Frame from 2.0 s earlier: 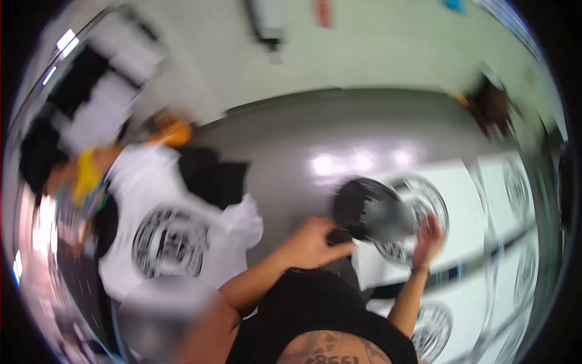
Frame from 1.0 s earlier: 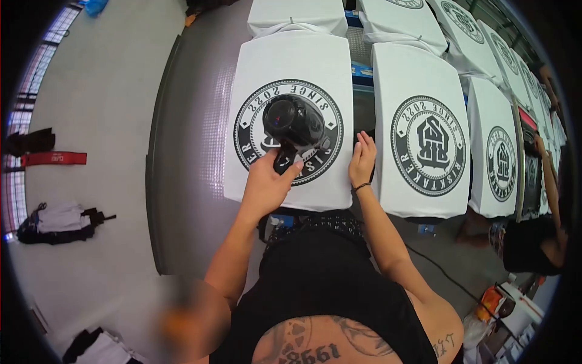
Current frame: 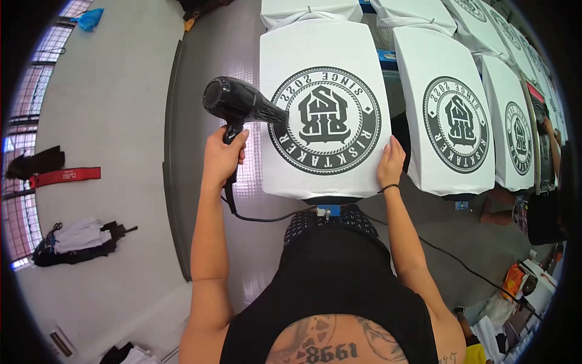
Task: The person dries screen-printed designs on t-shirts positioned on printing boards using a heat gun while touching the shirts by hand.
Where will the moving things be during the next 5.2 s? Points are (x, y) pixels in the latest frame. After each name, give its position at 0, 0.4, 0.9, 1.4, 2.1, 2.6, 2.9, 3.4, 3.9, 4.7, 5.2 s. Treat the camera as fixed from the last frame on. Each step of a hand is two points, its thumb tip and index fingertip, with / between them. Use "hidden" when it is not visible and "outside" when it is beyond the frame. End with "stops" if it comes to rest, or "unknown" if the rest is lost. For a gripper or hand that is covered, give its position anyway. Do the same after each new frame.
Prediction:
black corded hair dryer: (236, 103) (253, 147) (333, 118) (374, 76) (374, 77) (349, 118) (323, 141) (254, 141) (248, 79) (347, 40) (338, 46)
left hand: (247, 133)/(243, 138) (268, 176)/(262, 181) (341, 155)/(331, 148) (375, 113)/(363, 110) (377, 117)/(360, 107) (357, 157)/(339, 144) (332, 177)/(319, 165) (271, 170)/(265, 171) (262, 105)/(257, 111) (347, 68)/(338, 72) (343, 79)/(331, 77)
right hand: (387, 146)/(392, 136) (386, 141)/(391, 131) (389, 142)/(395, 132) (407, 159)/(410, 146) unknown

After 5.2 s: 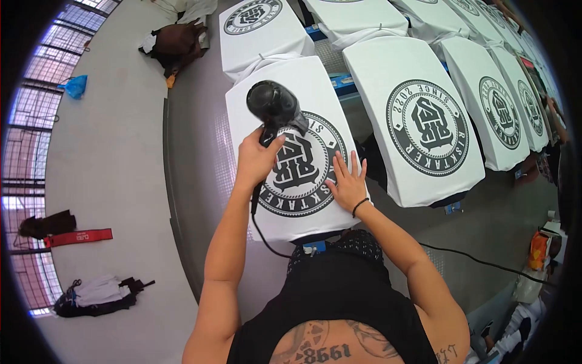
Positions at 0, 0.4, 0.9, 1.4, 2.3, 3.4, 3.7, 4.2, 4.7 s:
black corded hair dryer: (274, 107) (233, 110) (195, 158) (232, 100) (322, 147) (232, 224) (208, 203) (208, 154) (247, 103)
left hand: (284, 139)/(277, 138) (249, 134)/(244, 142) (209, 174)/(209, 183) (245, 120)/(240, 129) (327, 184)/(316, 178) (251, 246)/(247, 245) (227, 221)/(227, 226) (224, 171)/(223, 178) (260, 125)/(257, 133)
right hand: (327, 182)/(335, 158) (328, 179)/(336, 155) (328, 179)/(335, 155) (329, 178)/(336, 155) (374, 173)/(378, 160) (330, 186)/(333, 162) unknown

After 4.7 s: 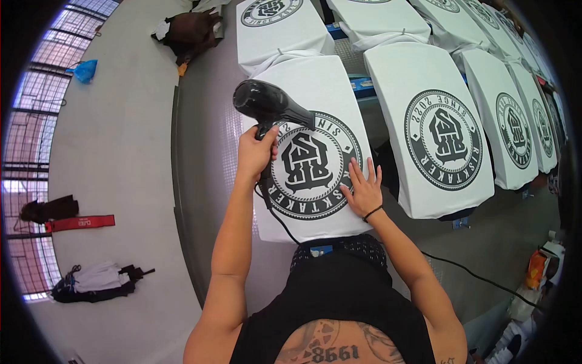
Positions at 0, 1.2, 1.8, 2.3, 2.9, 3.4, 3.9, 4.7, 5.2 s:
black corded hair dryer: (265, 104) (242, 183) (277, 133) (249, 193) (291, 208) (338, 128) (245, 112) (267, 233) (386, 200)
left hand: (277, 128)/(273, 136) (259, 207)/(255, 213) (290, 162)/(284, 168) (267, 220)/(264, 224) (303, 240)/(296, 232) (342, 164)/(332, 161) (259, 133)/(254, 144) (278, 258)/(276, 261) (387, 235)/(377, 231)
right hand: (343, 187)/(352, 164) (343, 186)/(352, 163) (345, 184)/(353, 162) (343, 184)/(350, 162) (355, 189)/(361, 170) (360, 196)/(368, 178) (337, 191)/(347, 166) (365, 214)/(368, 201) (454, 221)/(453, 219)

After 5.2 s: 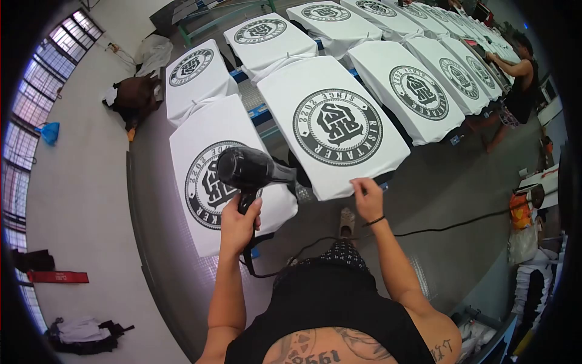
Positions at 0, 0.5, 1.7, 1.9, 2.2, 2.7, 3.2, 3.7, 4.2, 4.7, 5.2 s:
black corded hair dryer: (248, 171) (294, 107) (371, 97) (373, 80) (369, 67) (376, 73) (375, 100) (343, 124) (291, 102) (308, 64) (361, 60)
left hand: (260, 198)/(256, 201) (308, 126)/(303, 135) (383, 116)/(370, 119) (382, 99)/(371, 102) (378, 85)/(368, 89) (385, 92)/(375, 97) (388, 121)/(372, 122) (358, 144)/(343, 146) (305, 119)/(300, 127) (317, 79)/(313, 87) (367, 77)/(361, 83)
right hand: (354, 183)/(354, 182) (394, 133)/(393, 127) (397, 129)/(397, 124) (398, 129)/(398, 123) (397, 129)/(398, 124) (397, 129)/(398, 124) (403, 134)/(402, 126) (385, 131)/(384, 121) (369, 129)/(372, 112) (369, 131)/(374, 116) (373, 130)/(376, 118)

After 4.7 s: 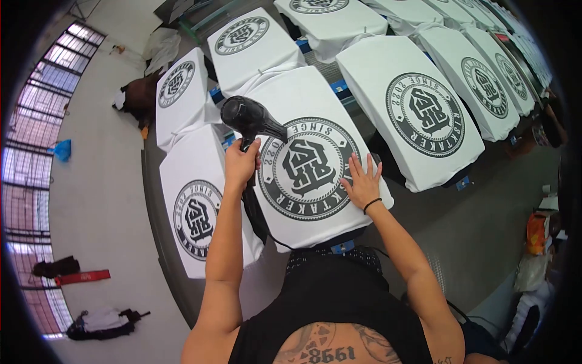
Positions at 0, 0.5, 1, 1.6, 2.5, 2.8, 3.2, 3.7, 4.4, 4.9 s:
black corded hair dryer: (247, 118) (318, 103) (334, 139) (268, 186) (262, 125) (254, 157) (284, 165) (225, 197) (277, 93) (348, 145)
left hand: (259, 139)/(257, 148) (322, 131)/(317, 137) (337, 175)/(328, 174) (280, 217)/(269, 208) (271, 149)/(266, 157) (265, 183)/(260, 186) (290, 196)/(284, 195) (240, 221)/(238, 221) (283, 119)/(281, 121) (349, 181)/(334, 170)
right hand: (342, 180)/(352, 158) (347, 180)/(355, 162) (373, 188)/(375, 175) (344, 179)/(350, 157) (341, 180)/(350, 158) unknown

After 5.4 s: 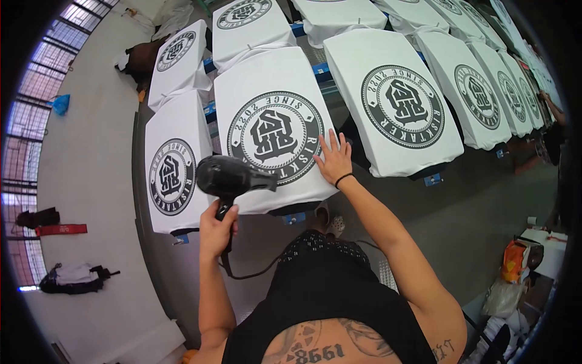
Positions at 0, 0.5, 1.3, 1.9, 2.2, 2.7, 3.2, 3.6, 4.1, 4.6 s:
black corded hair dryer: (227, 179) (186, 127) (270, 59) (302, 105) (291, 143) (233, 191) (199, 185) (250, 174) (382, 111) (387, 76)
left hand: (237, 205)/(235, 205) (199, 142)/(198, 150) (273, 81)/(269, 88) (301, 135)/(293, 134) (297, 175)/(290, 171) (251, 211)/(249, 217) (218, 199)/(219, 208) (267, 197)/(266, 206) (397, 137)/(388, 144) (400, 99)/(392, 107)
right hand: (315, 157)/(322, 136) (315, 156)/(322, 134) (317, 155)/(323, 133) (339, 167)/(345, 151) (354, 188)/(356, 175) (367, 201)/(368, 202) (379, 205)/(381, 207) unknown

